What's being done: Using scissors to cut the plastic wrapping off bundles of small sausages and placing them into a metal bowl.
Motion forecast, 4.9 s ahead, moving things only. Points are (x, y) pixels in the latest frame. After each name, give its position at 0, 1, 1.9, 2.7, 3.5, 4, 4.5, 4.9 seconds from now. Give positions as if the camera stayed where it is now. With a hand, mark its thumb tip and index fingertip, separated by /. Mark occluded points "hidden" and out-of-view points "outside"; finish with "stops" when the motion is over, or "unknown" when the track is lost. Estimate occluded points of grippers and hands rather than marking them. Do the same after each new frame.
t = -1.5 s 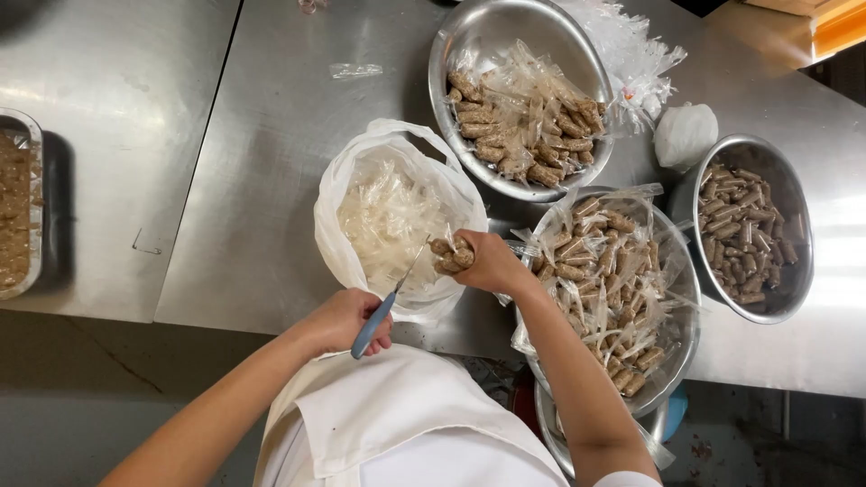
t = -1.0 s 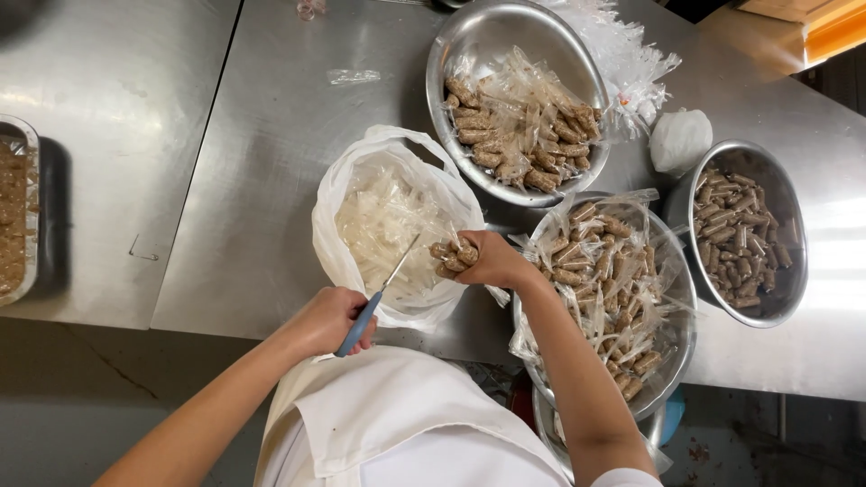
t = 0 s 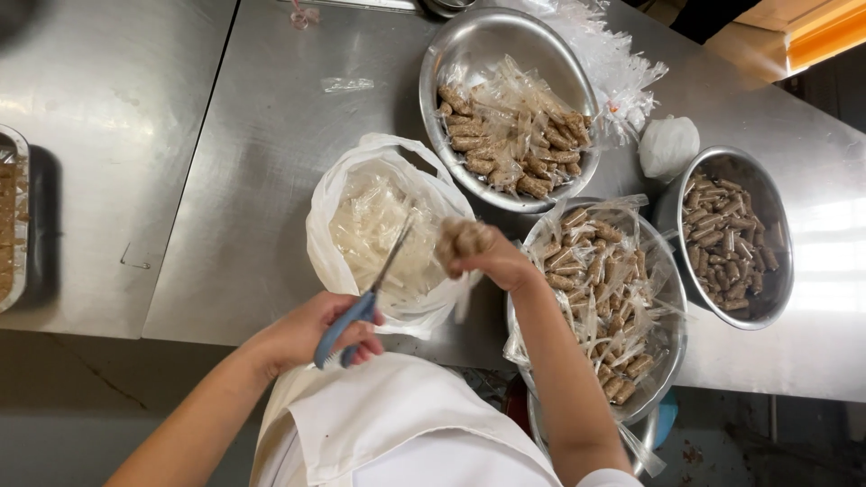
blue-handled scissors: (369, 295) (437, 322) (435, 322) (415, 313) (390, 295) (440, 299) (495, 305) (501, 305)
bunch of small wrapped sausages: (463, 243) (501, 221) (498, 229) (478, 242) hidden hidden hidden hidden
bunch of small wrapped sausages: hidden hidden hidden hidden hidden (665, 325) (688, 340) (665, 334)
left hand: (376, 328)/(378, 332) (448, 345)/(450, 358) (442, 351)/(446, 360) (422, 335)/(429, 348) (399, 313)/(402, 332) (446, 315)/(446, 330) (503, 321)/(501, 333) (510, 321)/(507, 330)
right hand: (450, 270)/(465, 259) (500, 212)/(497, 198) (505, 247)/(504, 210) (482, 256)/(484, 229) (609, 291)/(610, 284) (653, 326)/(679, 313) (684, 338)/(694, 338) (671, 351)/(676, 320)

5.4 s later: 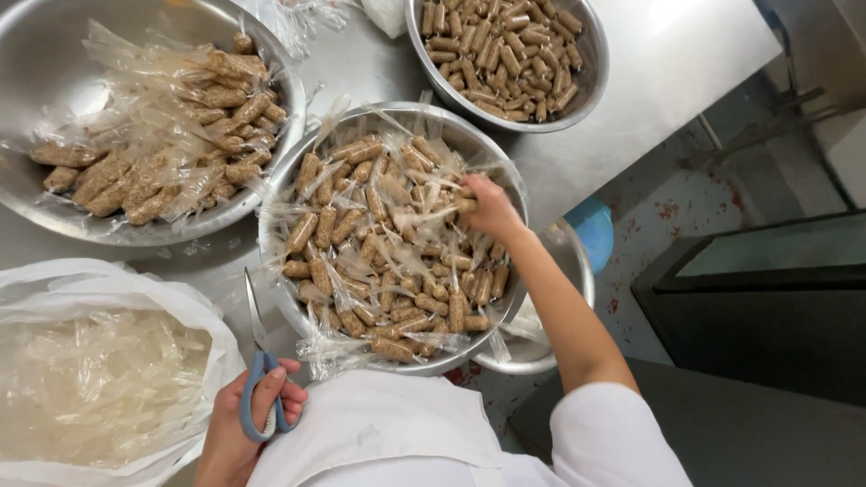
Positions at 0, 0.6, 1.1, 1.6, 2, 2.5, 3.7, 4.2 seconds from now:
blue-handled scissors: (261, 356) (253, 361) (271, 347) (255, 353) (219, 371) (157, 463) outside (108, 486)
bunch of small wrapped sausages: (464, 202) (463, 187) (485, 197) (475, 161) (492, 145) (193, 325) (144, 359) (176, 355)
left hand: (281, 367)/(299, 369) (276, 372)/(293, 372) (292, 357)/(309, 358) (277, 362)/(295, 364) (240, 386)/(254, 382) outside outside outside
right hand: (465, 213)/(457, 188) (450, 197)/(459, 187) (463, 203)/(484, 174) (464, 176)/(466, 172) (466, 151)/(489, 156) (201, 356)/(167, 328) (161, 378)/(136, 352) (199, 348)/(158, 345)

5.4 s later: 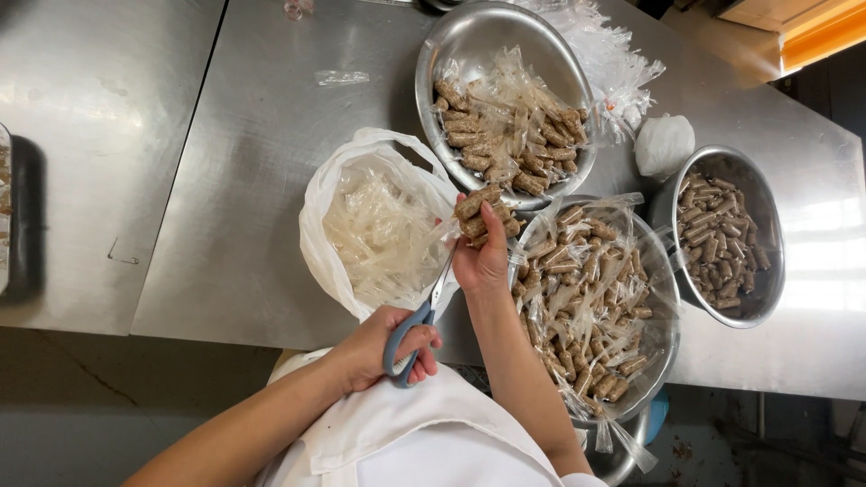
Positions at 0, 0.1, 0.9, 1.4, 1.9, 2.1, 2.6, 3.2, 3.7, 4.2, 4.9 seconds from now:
blue-handled scissors: (428, 308) (426, 309) (421, 316) (419, 310) (417, 296) (412, 311) (368, 298) (410, 298) (462, 303) (469, 304) (479, 299)
bunch of small wrapped sausages: (483, 216) (484, 218) (481, 223) (475, 230) (473, 232) (477, 233) (617, 240) hidden hidden hidden hidden
bunch of small wrapped sausages: hidden hidden hidden hidden hidden hidden hidden (613, 282) (620, 315) (642, 305) (652, 314)
left hand: (436, 331)/(437, 346) (438, 334)/(439, 347) (428, 343)/(431, 354) (428, 336)/(433, 347) (425, 316)/(429, 331) (419, 332)/(423, 350) (377, 313)/(383, 327) (420, 312)/(419, 328) (472, 320)/(470, 331) (482, 322)/(477, 331) (491, 314)/(487, 323)
right hand: (483, 204)/(476, 195) (486, 207)/(480, 198) (473, 219)/(479, 209) (465, 224)/(475, 209) (465, 223)/(472, 216) (474, 224)/(478, 224) (632, 236)/(633, 234) (610, 297)/(619, 293) (611, 323)/(623, 300) (646, 323)/(647, 306) (633, 320)/(635, 320)

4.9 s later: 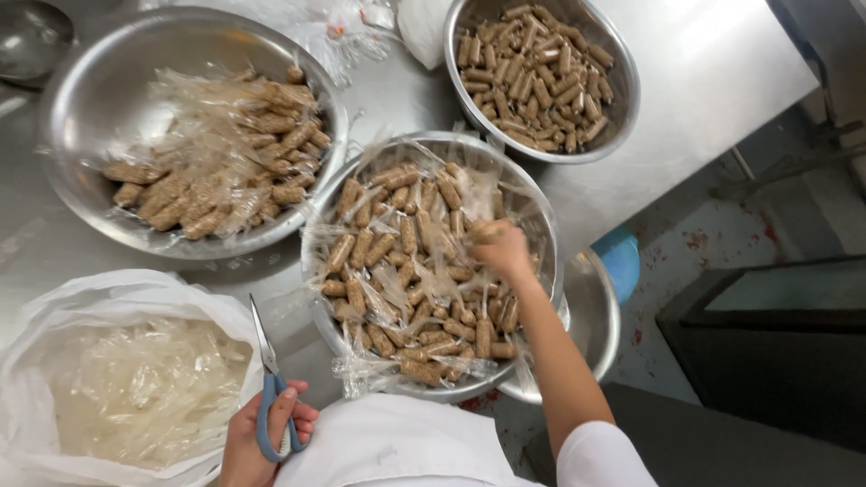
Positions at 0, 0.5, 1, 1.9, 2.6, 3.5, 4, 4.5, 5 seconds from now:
blue-handled scissors: (272, 379) (260, 385) (256, 432) outside outside outside outside outside outside
bunch of small wrapped sausages: (487, 233) (441, 183) (376, 241) (207, 391) (210, 385) (211, 394) (155, 335) (191, 332) (193, 336)
left hand: (292, 386)/(307, 389) (281, 393)/(296, 393) (265, 463)/(272, 427) outside outside outside outside outside outside
right hand: (474, 251)/(476, 251) (441, 206)/(450, 183) (358, 265)/(362, 261) (228, 405)/(202, 383) (234, 391)/(203, 373) (235, 393)/(208, 383) (136, 340)/(137, 323) (171, 333)/(174, 314) (173, 352)/(177, 318)

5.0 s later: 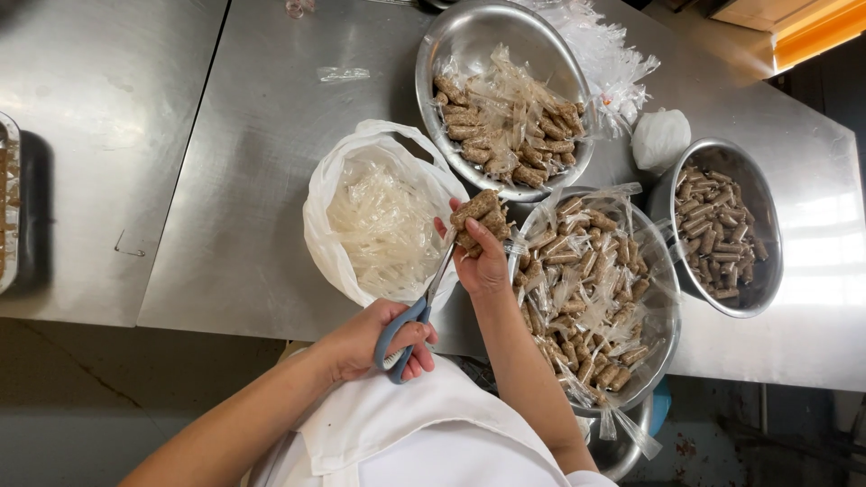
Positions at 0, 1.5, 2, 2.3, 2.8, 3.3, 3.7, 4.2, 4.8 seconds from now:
blue-handled scissors: (422, 304) (416, 302) (407, 294) (414, 293) (398, 269) (441, 238) (450, 226) (430, 255) (423, 288)
bunch of small wrapped sausages: (480, 221) (484, 225) (486, 224) (478, 227) (482, 225) (482, 227) (477, 230) (475, 227) (497, 206)
left hand: (432, 330)/(433, 343) (422, 321)/(430, 337) (413, 313)/(422, 329) (418, 311)/(429, 331) (412, 299)/(413, 298) (446, 272)/(439, 240) (454, 249)/(447, 218) (442, 277)/(439, 245) (429, 313)/(428, 324)
right hand: (468, 220)/(472, 202) (482, 216)/(479, 208) (480, 220)/(482, 205) (469, 227)/(478, 211) (480, 219)/(480, 211) (480, 221)/(474, 211) (472, 218)/(466, 216) (476, 217)/(469, 212) (496, 194)/(501, 194)

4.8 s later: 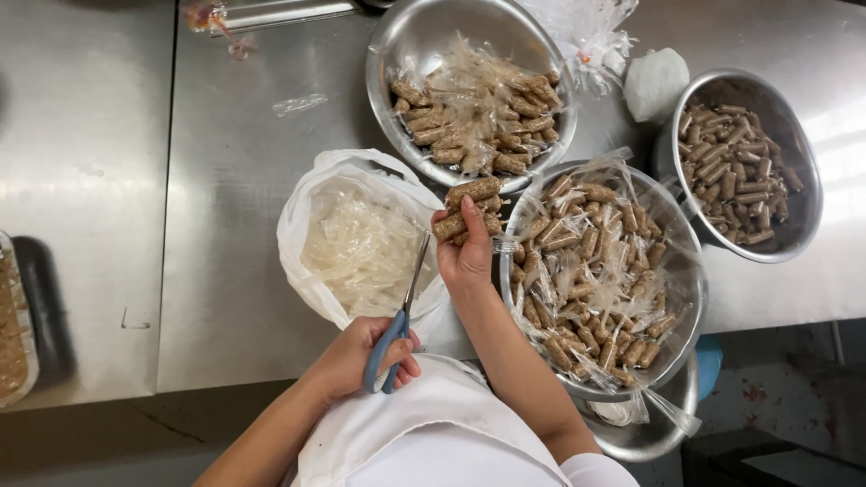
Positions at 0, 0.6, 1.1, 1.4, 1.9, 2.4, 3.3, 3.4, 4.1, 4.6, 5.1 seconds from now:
blue-handled scissors: (402, 317) (371, 313) (395, 303) (451, 301) (492, 291) (500, 292) (500, 291) (503, 290) (487, 318) (402, 325) (379, 345)
bunch of small wrapped sausages: (470, 211) (535, 221) hidden hidden hidden hidden hidden hidden hidden hidden hidden
bunch of small wrapped sausages: hidden hidden hidden (622, 209) (797, 278) (628, 319) (692, 230) (681, 202) (609, 211) (475, 254) (440, 284)
left hand: (411, 342)/(414, 352) (383, 332)/(388, 341) (406, 320)/(410, 331) (463, 314)/(461, 331) (505, 308)/(503, 316) (514, 308)/(508, 312) (514, 309)/(511, 312) (516, 308)/(512, 311) (495, 342)/(488, 333) (406, 363)/(393, 363) (373, 388)/(364, 386)
right hand: (465, 200)/(473, 197) (534, 212)/(539, 208) (655, 256)/(654, 251) (620, 228)/(636, 214) (762, 268)/(774, 271) (629, 337)/(634, 322) (677, 231)/(694, 227) (668, 209)/(681, 182) (583, 228)/(591, 205) (473, 286)/(462, 252) (447, 315)/(407, 277)

